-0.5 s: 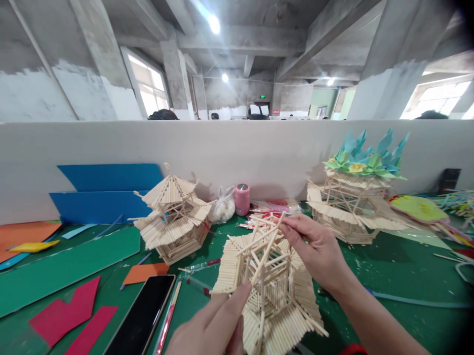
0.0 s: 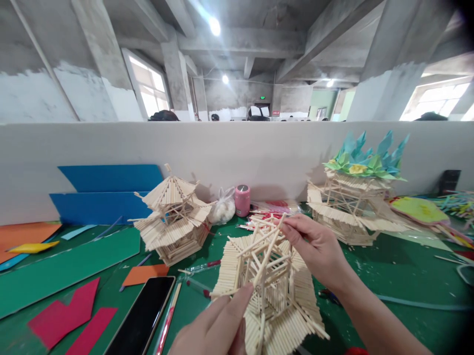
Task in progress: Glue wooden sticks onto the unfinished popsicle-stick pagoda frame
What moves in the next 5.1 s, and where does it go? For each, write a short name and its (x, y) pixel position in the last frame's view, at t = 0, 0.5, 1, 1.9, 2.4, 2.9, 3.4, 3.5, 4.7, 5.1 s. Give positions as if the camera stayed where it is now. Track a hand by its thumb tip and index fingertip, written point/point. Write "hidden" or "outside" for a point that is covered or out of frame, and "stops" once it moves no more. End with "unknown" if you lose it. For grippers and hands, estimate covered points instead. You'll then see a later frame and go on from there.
unfinished wooden stick pagoda frame: (268, 284) (260, 274) (259, 263) (260, 257) (259, 257) (260, 257) (261, 257) (261, 257) (262, 260) (263, 261)
long wooden stick: (268, 251) (238, 228) (253, 220) (257, 222) (254, 221) stops
right hand: (282, 229)/(277, 236) (283, 224)/(273, 223) (282, 228)/(271, 228) (279, 226)/(271, 233) (276, 224)/(270, 236) (276, 223)/(281, 242) (277, 224)/(269, 230) (276, 224)/(266, 226) (275, 223)/(270, 234) (275, 223)/(272, 236)

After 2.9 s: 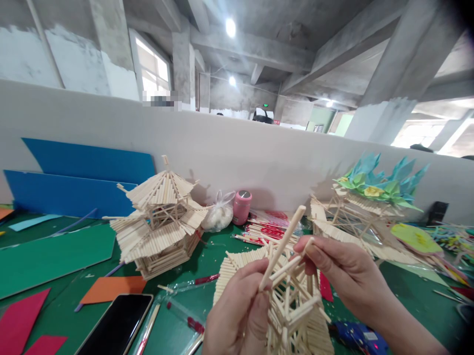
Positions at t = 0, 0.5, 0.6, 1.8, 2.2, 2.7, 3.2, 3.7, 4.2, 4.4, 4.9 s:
unfinished wooden stick pagoda frame: (287, 300) (288, 300) (288, 300) (292, 305) (293, 308) (288, 334) (297, 336) (298, 335) (297, 334) (295, 332) (292, 326)
long wooden stick: (282, 248) (280, 247) (280, 247) (278, 246) (277, 247) (240, 234) (272, 265) (266, 268) (286, 279) (257, 260) (237, 247)
left hand: (269, 290)/(285, 287) (271, 291)/(286, 289) (270, 292)/(286, 289) (271, 291)/(290, 292) (273, 293)/(289, 294) (240, 294)/(251, 283) (271, 302)/(280, 286) (273, 297)/(278, 273) (272, 297)/(284, 275) (276, 293)/(280, 278) (272, 285)/(269, 275)
right hand: (306, 251)/(308, 276) (306, 252)/(291, 257) (305, 251)/(289, 251) (305, 251)/(297, 265) (305, 251)/(300, 268) (309, 252)/(299, 264) (311, 251)/(301, 268) (310, 252)/(299, 266) (311, 255)/(306, 276) (309, 255)/(301, 270) (309, 256)/(292, 255)

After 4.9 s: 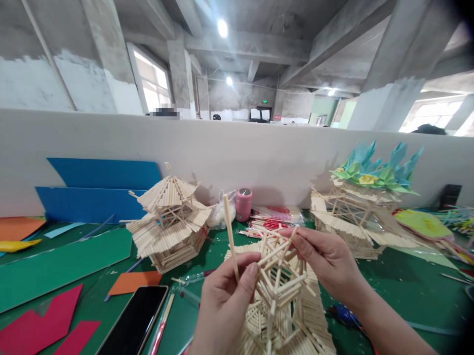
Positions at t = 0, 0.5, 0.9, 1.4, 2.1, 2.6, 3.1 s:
unfinished wooden stick pagoda frame: (278, 298) (279, 298) (280, 298) (277, 298) (278, 300) (280, 304) (283, 311)
long wooden stick: (231, 238) (228, 236) (229, 240) (228, 235) (220, 234) (218, 230) (220, 233)

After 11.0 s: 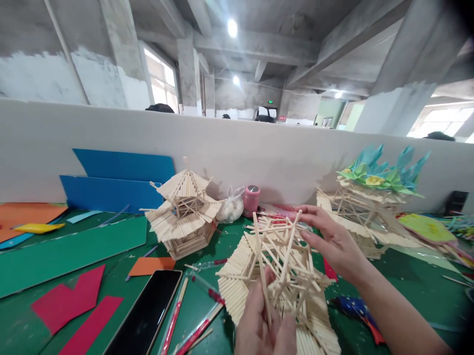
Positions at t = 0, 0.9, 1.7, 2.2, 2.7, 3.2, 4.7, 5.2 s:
unfinished wooden stick pagoda frame: (280, 281) (278, 279) (280, 279) (280, 279) (280, 282) (286, 288) (295, 296) (295, 296)
long wooden stick: hidden (268, 263) (268, 263) (261, 267) (262, 268) (264, 269) (281, 261) (288, 258)
right hand: (301, 229)/(291, 220) (287, 239)/(280, 245) (288, 240)/(276, 240) (289, 240)/(278, 242) (297, 236)/(286, 232) (315, 240)/(295, 229) (338, 248)/(331, 226) (317, 240)/(303, 231)

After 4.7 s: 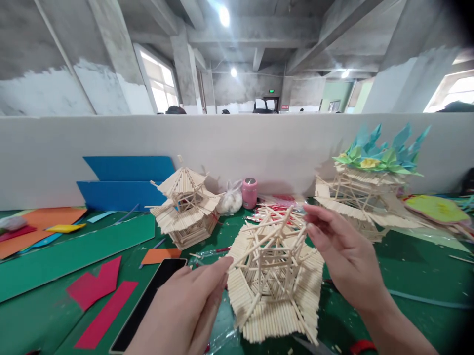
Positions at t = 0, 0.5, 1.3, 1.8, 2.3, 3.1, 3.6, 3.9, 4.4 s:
long wooden stick: (259, 244) (266, 240) (270, 237) (269, 236) (269, 234) (265, 242) (269, 238) stops
left hand: (226, 288)/(240, 266) (222, 285)/(244, 253) (225, 279)/(248, 249) (226, 280)/(247, 249) (227, 280)/(247, 250) (235, 275)/(248, 259) (249, 260)/(257, 268) (252, 261)/(254, 273) (251, 264)/(255, 275)
right hand: (311, 229)/(305, 209) (294, 223)/(283, 216) (293, 226)/(281, 219) (293, 225)/(281, 217) (292, 226)/(280, 217) (287, 227)/(280, 222) stops

